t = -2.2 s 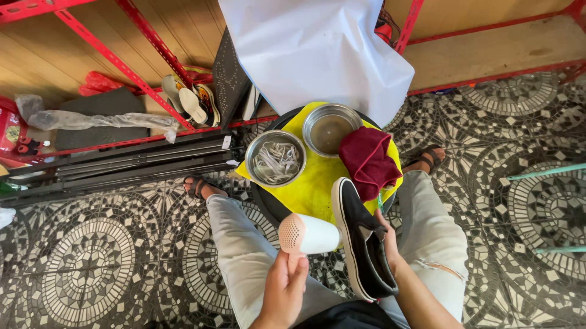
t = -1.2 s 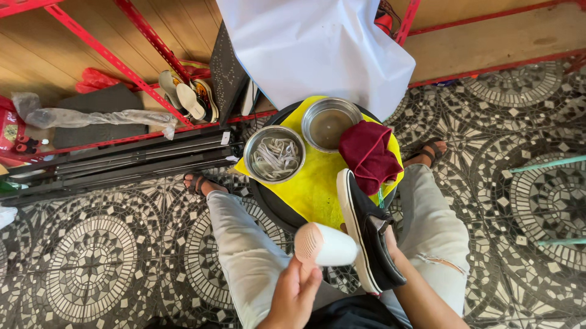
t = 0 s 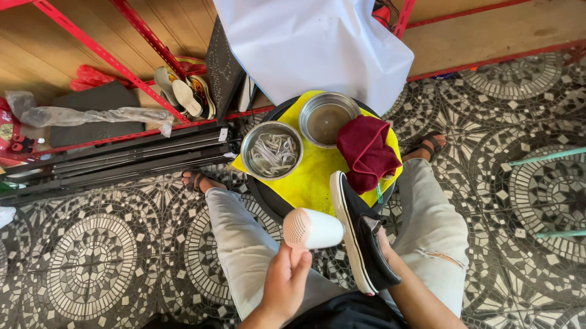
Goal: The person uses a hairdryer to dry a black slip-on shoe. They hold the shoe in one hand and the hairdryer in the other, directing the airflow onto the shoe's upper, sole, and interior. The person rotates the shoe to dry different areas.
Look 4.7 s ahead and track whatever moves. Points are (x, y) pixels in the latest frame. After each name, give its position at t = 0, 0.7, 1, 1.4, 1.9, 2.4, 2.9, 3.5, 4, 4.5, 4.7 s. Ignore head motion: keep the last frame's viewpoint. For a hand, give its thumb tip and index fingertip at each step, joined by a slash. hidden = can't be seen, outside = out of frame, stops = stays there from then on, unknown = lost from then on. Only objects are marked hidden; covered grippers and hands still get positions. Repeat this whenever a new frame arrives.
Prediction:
white and pink hairdryer: (312, 229) (336, 251) (336, 252) (339, 254) (339, 256) (331, 252) (328, 249) (321, 243) (323, 246) (310, 231) (311, 232)
black slip-on shoe with white rim and brown sole: (363, 232) (363, 226) (365, 226) (365, 224) (364, 225) (363, 225) (362, 221) (359, 225) (357, 228) (351, 238) (347, 241)
left hand: (307, 258)/(307, 244) (328, 281)/(323, 263) (328, 283)/(322, 262) (331, 284)/(324, 264) (329, 286)/(325, 272) (323, 283)/(316, 269) (317, 278)/(322, 274) (315, 273)/(312, 255) (314, 275)/(319, 257) (304, 260)/(306, 255) (304, 261)/(306, 252)
right hand: (363, 218)/(345, 225) (371, 233)/(351, 239) (379, 235)/(359, 241) (384, 236)/(363, 241) (386, 236)/(364, 240) (389, 237)/(366, 241) (389, 238)/(366, 241) (388, 239)/(364, 241) stops

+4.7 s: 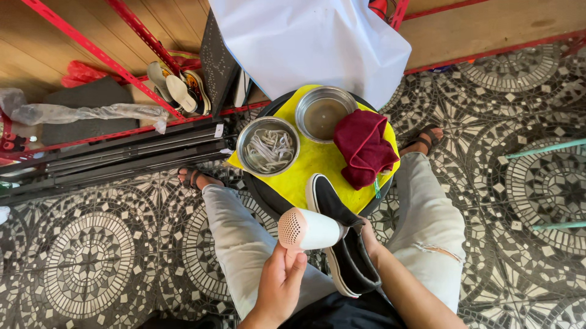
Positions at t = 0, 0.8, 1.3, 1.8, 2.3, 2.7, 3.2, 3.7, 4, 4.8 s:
white and pink hairdryer: (309, 229) (290, 221) (307, 235) (303, 230) (294, 224) (307, 232) (320, 241) (298, 228) (289, 228) (283, 227)
black slip-on shoe with white rim and brown sole: (345, 237) (347, 241) (352, 240) (350, 240) (348, 240) (349, 237) (349, 229) (352, 211) (355, 201) (369, 185)
left hand: (302, 259)/(304, 249) (288, 250)/(289, 244) (301, 264)/(301, 256) (298, 261)/(298, 253) (291, 254)/(288, 242) (301, 262)/(296, 248) (311, 271)/(311, 254) (295, 258)/(298, 259) (288, 259)/(292, 252) (284, 258)/(289, 252)
right hand: (384, 237)/(359, 239) (383, 235)/(356, 236) (385, 235)/(358, 236) (385, 235)/(357, 235) (383, 235)/(355, 234) (382, 234)/(353, 233) (364, 214)/(334, 214) (374, 201)/(338, 200) (384, 196)/(353, 189) (383, 195)/(375, 181)

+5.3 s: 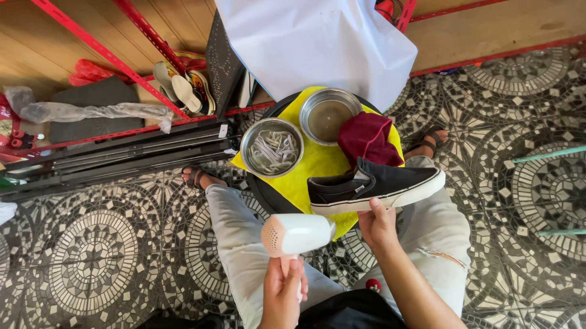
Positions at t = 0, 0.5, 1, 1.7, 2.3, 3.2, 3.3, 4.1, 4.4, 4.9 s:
white and pink hairdryer: (297, 234) (262, 227) (275, 228) (285, 231) (291, 237) (279, 232) (269, 228) (286, 236) (278, 232) (290, 242)
black slip-on shoe with white rim and brown sole: (375, 188) (375, 197) (368, 200) (371, 200) (370, 198) (369, 202) (371, 202) (372, 203) (373, 207) (374, 210)
left hand: (296, 266)/(301, 258) (269, 257)/(272, 249) (283, 260)/(285, 252) (289, 263)/(292, 254) (291, 268)/(298, 257) (278, 263)/(287, 264) (269, 259)/(279, 258) (283, 269)/(291, 263) (278, 263)/(286, 263) (284, 273)/(294, 270)
right hand: (373, 204)/(372, 186) (360, 216)/(374, 198) (353, 223)/(368, 203) (366, 230)/(366, 201) (386, 217)/(371, 196) (392, 211)/(375, 194) (394, 210)/(375, 194) (393, 209)/(376, 191) (394, 215)/(378, 194) (403, 213)/(373, 195)

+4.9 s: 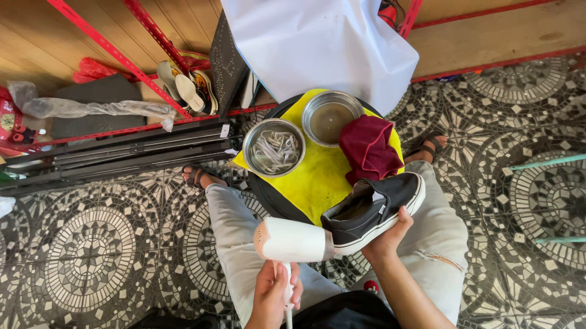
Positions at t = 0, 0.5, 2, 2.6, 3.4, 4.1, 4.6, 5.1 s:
white and pink hairdryer: (290, 240) (274, 230) (276, 232) (277, 231) (282, 230) (284, 232) stops
black slip-on shoe with white rim and brown sole: (374, 211) (374, 211) (376, 208) (374, 203) (369, 195) (361, 208) (365, 215) (361, 220)
left hand: (283, 271)/(294, 269) (270, 259)/(282, 263) (270, 259)/(285, 262) (272, 260)/(286, 262) (277, 258)/(290, 261) (280, 259)/(292, 264) stops
right hand: (402, 214)/(374, 197) (405, 213)/(378, 196) (407, 214)/(384, 193) (396, 217)/(381, 197) (354, 212)/(373, 208) (396, 246)/(359, 205) (395, 213)/(360, 205) (385, 219)/(345, 227)

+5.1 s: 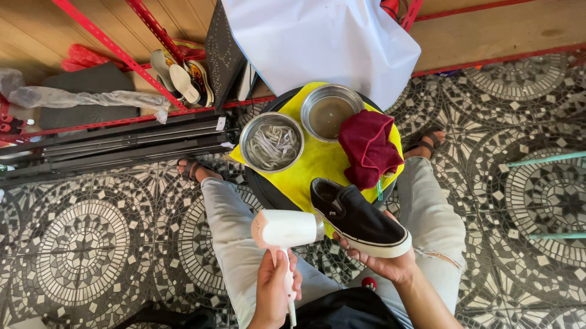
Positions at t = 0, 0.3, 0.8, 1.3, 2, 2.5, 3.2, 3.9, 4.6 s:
white and pink hairdryer: (286, 228) (276, 227) (284, 231) (279, 229) (270, 229) (281, 233) (278, 234) (267, 238) (261, 234)
black slip-on shoe with white rim and brown sole: (360, 218) (360, 219) (364, 216) (359, 212) (356, 210) (350, 209) (371, 202) (374, 197) (338, 208)
left hand: (282, 258)/(293, 260) (275, 255)/(285, 257) (281, 262)/(290, 265) (279, 260)/(285, 262) (271, 258)/(277, 258) (280, 262)/(286, 256) (277, 263)/(286, 258) (267, 269)/(279, 268) (265, 263)/(266, 256)
right hand: (385, 217)/(344, 224) (389, 219)/(340, 227) (396, 222)/(345, 222) (388, 216)/(338, 214) (382, 215)/(338, 213) (369, 235)/(355, 206) (356, 226)/(360, 212) (367, 206)/(377, 207) (345, 230)/(326, 192)

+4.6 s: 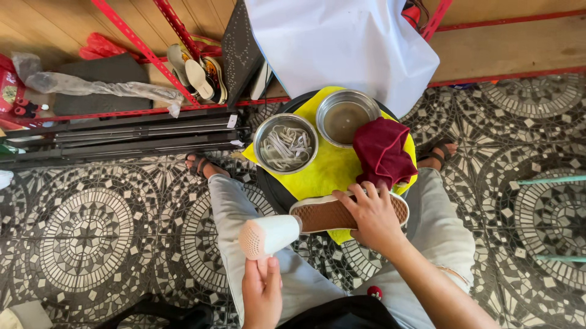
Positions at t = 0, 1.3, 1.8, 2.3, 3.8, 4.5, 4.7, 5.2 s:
white and pink hairdryer: (269, 236) (280, 228) (283, 229) (281, 233) (311, 252) (313, 246) (300, 230) (322, 252)
black slip-on shoe with white rim and brown sole: (348, 214) (347, 222) (347, 215) (347, 186) (354, 254) (359, 252) (358, 256) (363, 249)
left hand: (273, 265)/(273, 258) (282, 256)/(276, 246) (284, 257)/(281, 251) (281, 262)/(282, 258) (306, 282)/(296, 273) (310, 276)/(299, 266) (299, 262)/(291, 249) (316, 282)/(306, 272)
right hand: (354, 237)/(337, 197) (368, 260)/(384, 197) (370, 251)/(385, 214) (366, 202)/(374, 175) (351, 204)/(321, 217) (354, 201)/(324, 215) (352, 206)/(332, 217) (360, 196)/(324, 215)

